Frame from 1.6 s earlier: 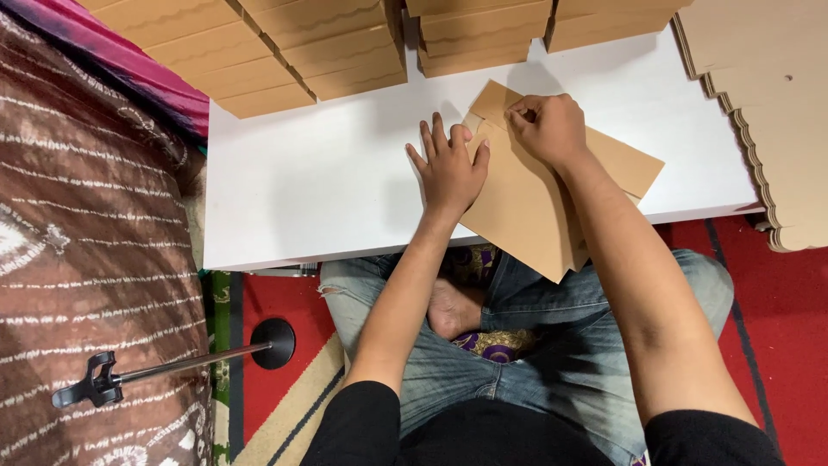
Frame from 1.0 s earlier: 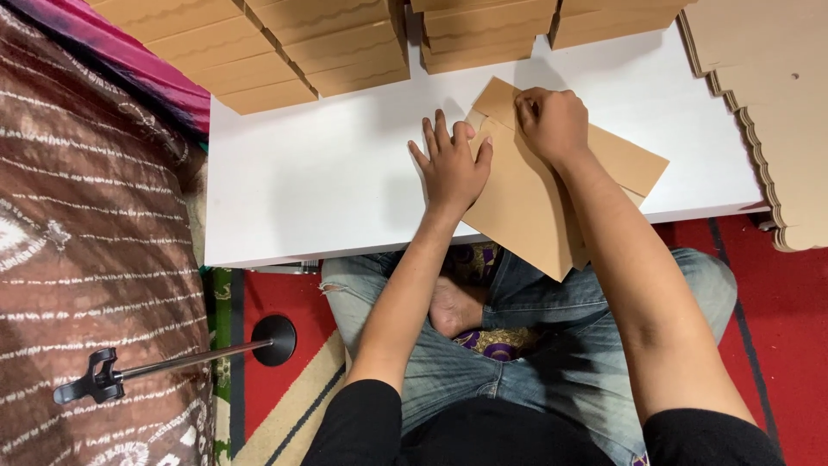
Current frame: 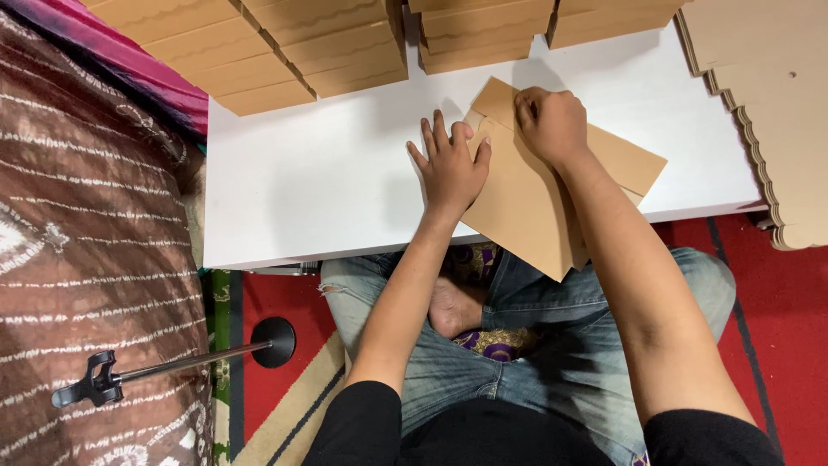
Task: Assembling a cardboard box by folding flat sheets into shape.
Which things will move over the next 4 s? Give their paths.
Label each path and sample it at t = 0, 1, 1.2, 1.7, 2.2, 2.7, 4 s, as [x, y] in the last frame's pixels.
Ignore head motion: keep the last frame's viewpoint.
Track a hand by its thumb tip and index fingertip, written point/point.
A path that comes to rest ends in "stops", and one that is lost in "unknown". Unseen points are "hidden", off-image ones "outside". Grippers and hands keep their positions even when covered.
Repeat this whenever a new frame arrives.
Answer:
right hand: [528, 105]/[519, 106] [518, 113]/[513, 110] [525, 105]/[519, 102] [523, 105]/[519, 101] [523, 109]/[517, 105] [525, 107]/[517, 103] [506, 131]/[500, 127]

